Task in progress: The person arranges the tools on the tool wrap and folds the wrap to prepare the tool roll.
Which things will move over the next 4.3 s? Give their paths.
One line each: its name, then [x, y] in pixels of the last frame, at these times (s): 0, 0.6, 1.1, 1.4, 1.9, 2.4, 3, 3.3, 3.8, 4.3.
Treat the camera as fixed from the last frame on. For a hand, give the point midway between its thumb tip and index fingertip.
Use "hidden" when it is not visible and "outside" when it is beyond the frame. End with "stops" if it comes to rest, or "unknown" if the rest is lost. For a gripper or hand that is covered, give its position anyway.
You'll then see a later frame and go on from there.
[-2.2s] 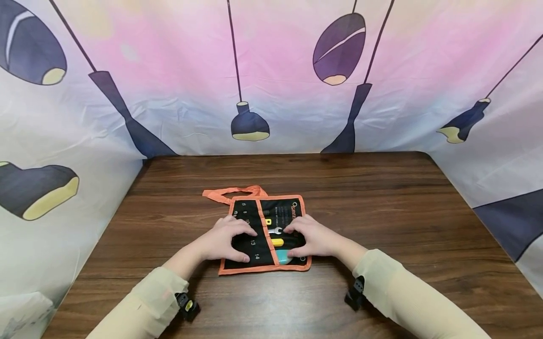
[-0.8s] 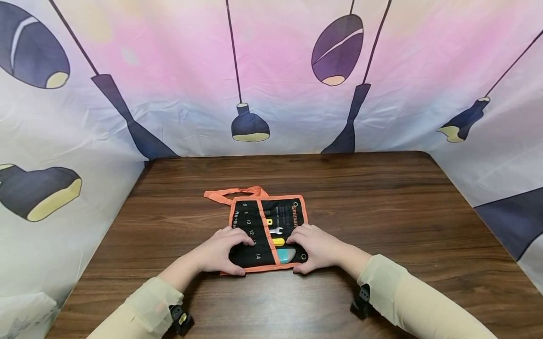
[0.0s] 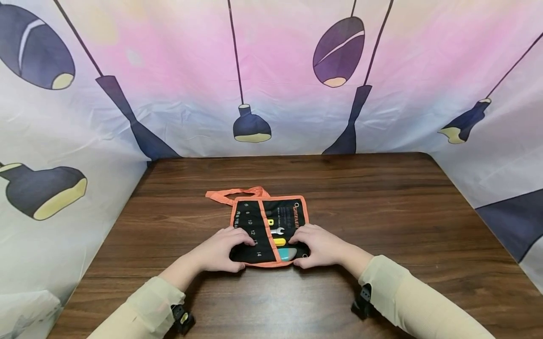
black tool wrap with orange trim: [269, 233] [269, 228] [269, 223] stops
left hand: [243, 257] [242, 245] [241, 233] [242, 229] [242, 229] [240, 234] [241, 234] stops
right hand: [284, 254] [283, 250] [283, 241] [280, 238] stops

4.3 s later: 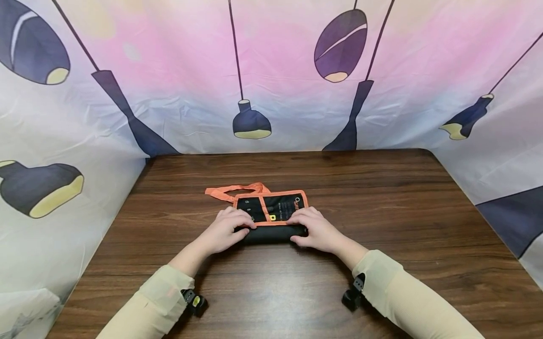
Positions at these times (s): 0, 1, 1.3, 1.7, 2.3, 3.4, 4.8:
right hand: [282, 232] [282, 229] [281, 229] [281, 228] [280, 227] [279, 221] [279, 222]

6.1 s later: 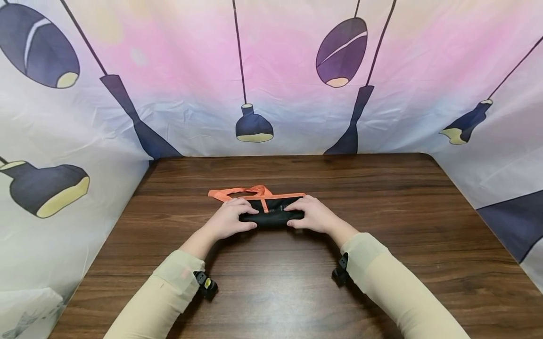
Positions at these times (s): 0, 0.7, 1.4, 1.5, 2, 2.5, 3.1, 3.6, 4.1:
left hand: [250, 220] [251, 216] [251, 213] [251, 212] [252, 209] [253, 209] [252, 213] stops

